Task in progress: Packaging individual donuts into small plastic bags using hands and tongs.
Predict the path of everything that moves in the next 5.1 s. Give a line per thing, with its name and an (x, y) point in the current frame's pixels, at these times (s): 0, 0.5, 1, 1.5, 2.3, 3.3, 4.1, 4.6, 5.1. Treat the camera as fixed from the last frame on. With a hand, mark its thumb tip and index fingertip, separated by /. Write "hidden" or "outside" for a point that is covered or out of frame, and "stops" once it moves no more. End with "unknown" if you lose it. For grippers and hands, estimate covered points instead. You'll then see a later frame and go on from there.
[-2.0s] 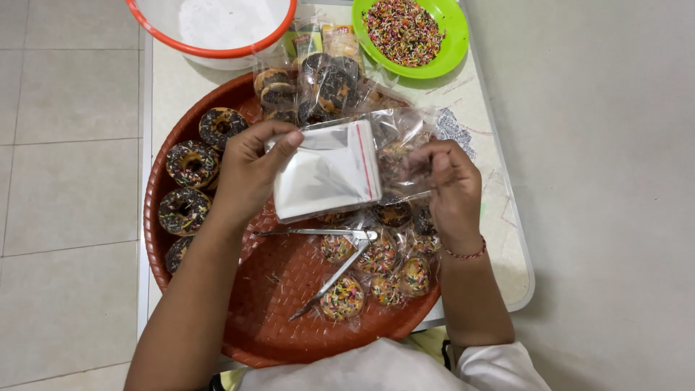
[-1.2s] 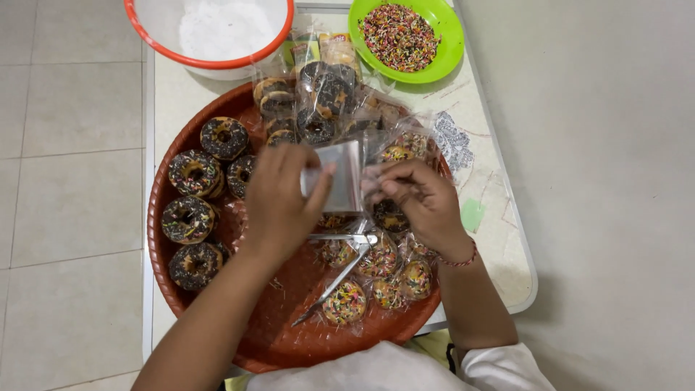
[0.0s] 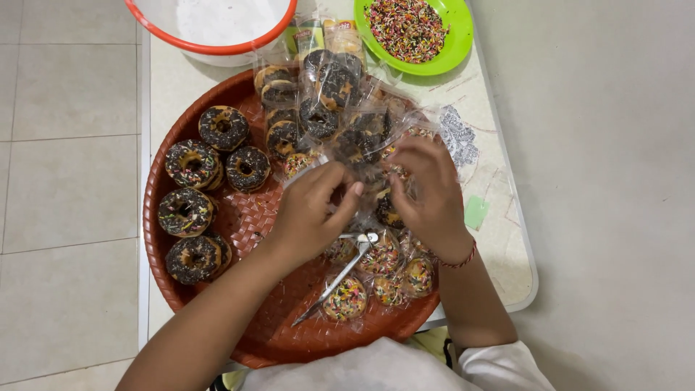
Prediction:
stack of small plastic bags: (313, 174) (316, 171) (311, 174) (307, 177) (335, 169) (339, 162) (396, 161) (560, 173) (442, 243)
single clear plastic bag: (367, 185) (363, 193) (357, 194) (360, 182) (364, 177) (380, 165) (339, 162) (306, 120) (367, 156)
left hand: (360, 187)/(350, 194) (362, 192)/(354, 200) (359, 185)/(350, 192) (364, 191)/(357, 193) (320, 159)/(309, 130) (303, 139)/(303, 127) (306, 144)/(315, 132) (253, 121)/(251, 119) (343, 176)/(330, 168)
right hand: (400, 174)/(388, 162) (379, 205)/(364, 196) (380, 213)/(355, 214) (371, 190)/(360, 179) (396, 178)/(380, 163) (383, 179)/(386, 162) (440, 163)/(445, 161) (599, 171)/(611, 191) (478, 220)/(484, 216)

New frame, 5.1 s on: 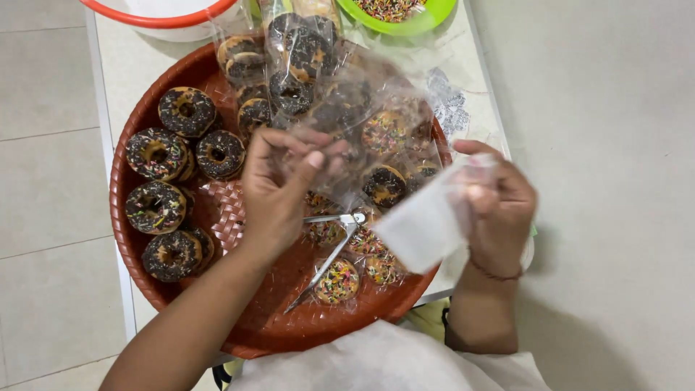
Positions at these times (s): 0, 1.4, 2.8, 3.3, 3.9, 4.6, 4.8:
stack of small plastic bags: (432, 217) (477, 196) (463, 203) stops
single clear plastic bag: (342, 130) (323, 136) (312, 143) (213, 100) outside outside outside
metal tongs: (328, 239) (328, 239) (328, 239) (311, 244) (295, 222) (248, 239) (246, 239)
left hand: (318, 155)/(303, 148) (308, 151)/(307, 131) (312, 154)/(309, 159) (221, 100)/(212, 102) outside outside outside
right hand: (468, 190)/(475, 185) (496, 175)/(490, 162) (333, 139)/(332, 126) (337, 272)/(293, 224) (321, 247)/(298, 195) (277, 254)/(256, 219) (274, 254)/(253, 219)

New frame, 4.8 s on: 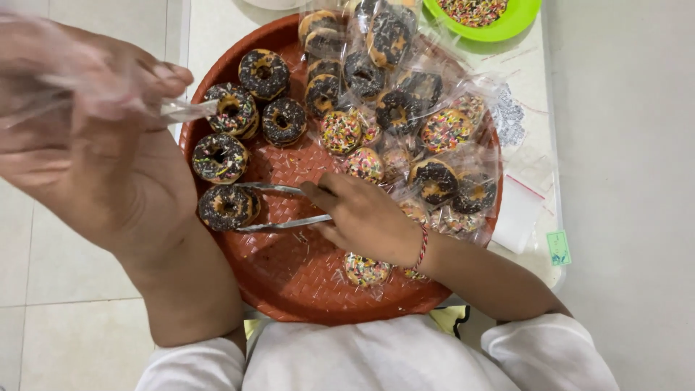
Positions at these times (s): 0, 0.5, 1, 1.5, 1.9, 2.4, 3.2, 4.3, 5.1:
single clear plastic bag: (98, 92) (306, 106) (329, 140) (322, 151) (323, 154) (333, 147) (348, 154) (345, 144) (341, 160)
metal tongs: (295, 206) (419, 153) (429, 149) (429, 153) (427, 155) (421, 156) (406, 154) (420, 152) (399, 161)
chocolate sprinkle donut: (225, 207) (354, 134) (368, 128) (368, 134) (368, 143) (364, 145) (350, 153) (347, 144) (334, 158)
left hand: (110, 82)/(91, 63) (310, 107)/(297, 85) (320, 155)/(320, 136) (334, 156)/(330, 143) (333, 153)/(328, 142) (336, 149)/(332, 143) (344, 159)/(346, 152) (330, 159)/(332, 139) (354, 159)/(358, 141)
right hand: (318, 226)/(307, 188) (436, 180)/(443, 139) (447, 176)/(460, 134) (450, 175)/(459, 136) (450, 179)/(457, 138) (443, 180)/(451, 141) (438, 170)/(441, 134) (447, 168)/(450, 133) (431, 173)/(431, 142)

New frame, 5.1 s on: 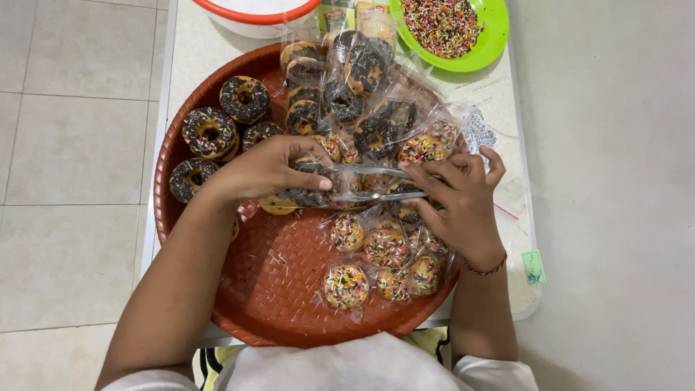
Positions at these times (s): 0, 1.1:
single clear plastic bag: (317, 182) (290, 132)
metal tongs: (375, 184) (442, 146)
chocolate sprinkle donut: (308, 181) (279, 134)
left hand: (330, 182)/(334, 164) (297, 121)/(297, 109)
right hand: (406, 196)/(404, 166) (445, 177)/(480, 132)

